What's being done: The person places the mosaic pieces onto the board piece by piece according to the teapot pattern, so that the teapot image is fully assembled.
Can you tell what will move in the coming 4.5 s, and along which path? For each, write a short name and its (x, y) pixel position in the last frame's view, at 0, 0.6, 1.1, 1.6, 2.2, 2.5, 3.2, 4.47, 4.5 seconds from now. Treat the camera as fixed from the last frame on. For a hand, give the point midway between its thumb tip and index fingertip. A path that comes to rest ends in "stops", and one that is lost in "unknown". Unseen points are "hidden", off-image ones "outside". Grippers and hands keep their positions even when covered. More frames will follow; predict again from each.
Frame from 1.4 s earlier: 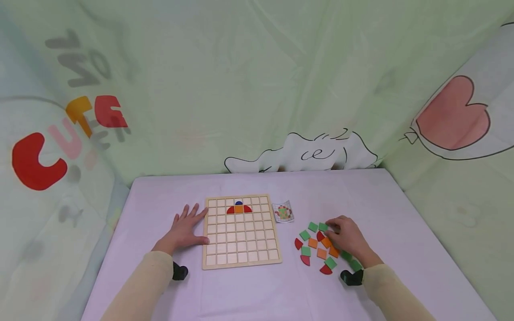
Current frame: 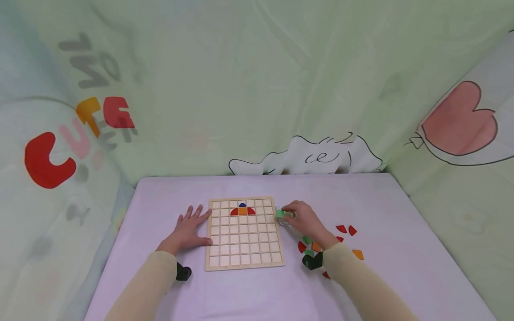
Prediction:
green square tile: (280, 214) (248, 217) (236, 218) stops
right hand: (293, 214) (262, 218) (250, 218) (249, 220) (247, 219) (249, 218) (294, 217) (364, 247) (365, 248)

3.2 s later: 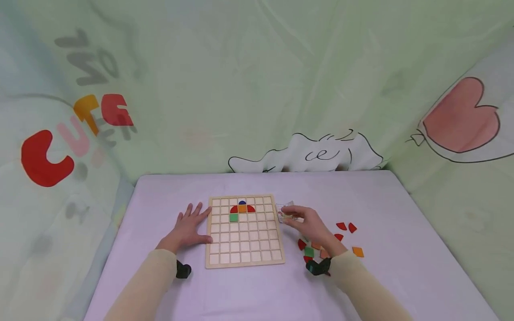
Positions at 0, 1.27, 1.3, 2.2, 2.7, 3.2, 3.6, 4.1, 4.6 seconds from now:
green square tile: (350, 258) (350, 258) (350, 258) (350, 257) (347, 250) (309, 234) (284, 226) (261, 222) (246, 216)
right hand: (294, 215) (365, 244) (365, 246) (361, 259) (358, 252) (321, 234) (297, 226) (273, 222) (258, 216)

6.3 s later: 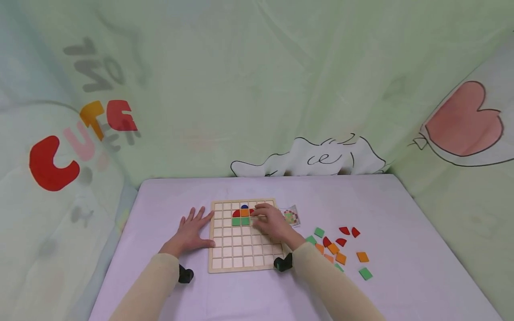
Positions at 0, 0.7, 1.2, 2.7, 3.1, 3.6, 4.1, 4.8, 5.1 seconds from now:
green square tile: (365, 274) (365, 274) (365, 274) (359, 265) (338, 250) (308, 235) (282, 226) (259, 218) (255, 219)
right hand: (264, 219) (326, 232) (368, 250) (373, 266) (352, 251) (321, 233) (295, 225) (272, 218) (269, 219)

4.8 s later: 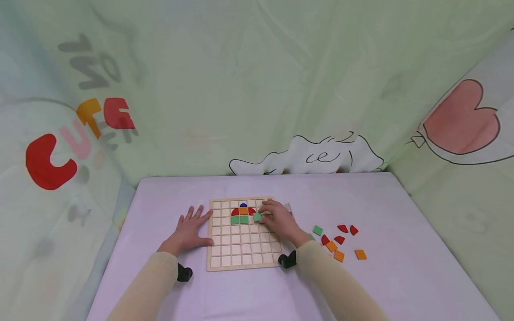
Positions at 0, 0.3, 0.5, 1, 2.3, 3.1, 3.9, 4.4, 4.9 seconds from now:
right hand: (271, 216) (268, 217) (266, 217) (267, 219) (267, 218) (316, 222) (342, 230) (338, 242) (336, 243)

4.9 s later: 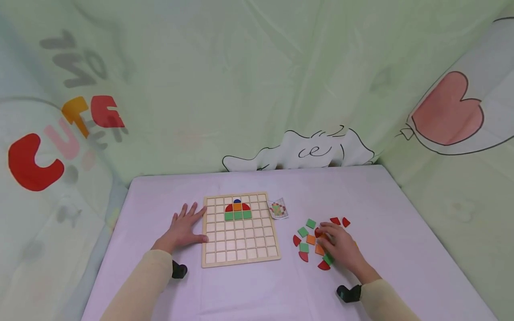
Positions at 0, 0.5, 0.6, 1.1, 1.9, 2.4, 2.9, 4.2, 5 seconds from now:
green square tile: (311, 224) (311, 224) (311, 224) (310, 223) (269, 219) (248, 221) (240, 224) stops
right hand: (329, 236) (324, 225) (324, 225) (323, 224) (283, 220) (261, 222) (253, 222) stops

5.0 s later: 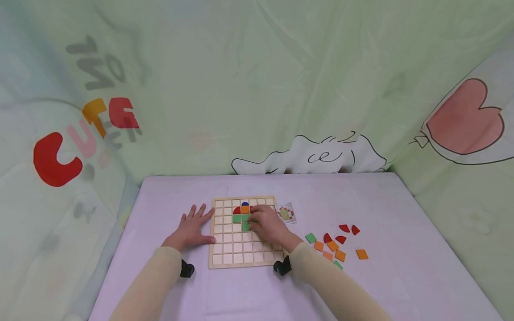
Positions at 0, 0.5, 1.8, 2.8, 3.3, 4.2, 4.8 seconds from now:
orange square tile: (333, 245) (333, 245) (333, 245) (332, 241) (335, 245) (333, 241) (311, 230)
right hand: (261, 223) (292, 220) (347, 238) (344, 244) (345, 247) (347, 244) (325, 231)

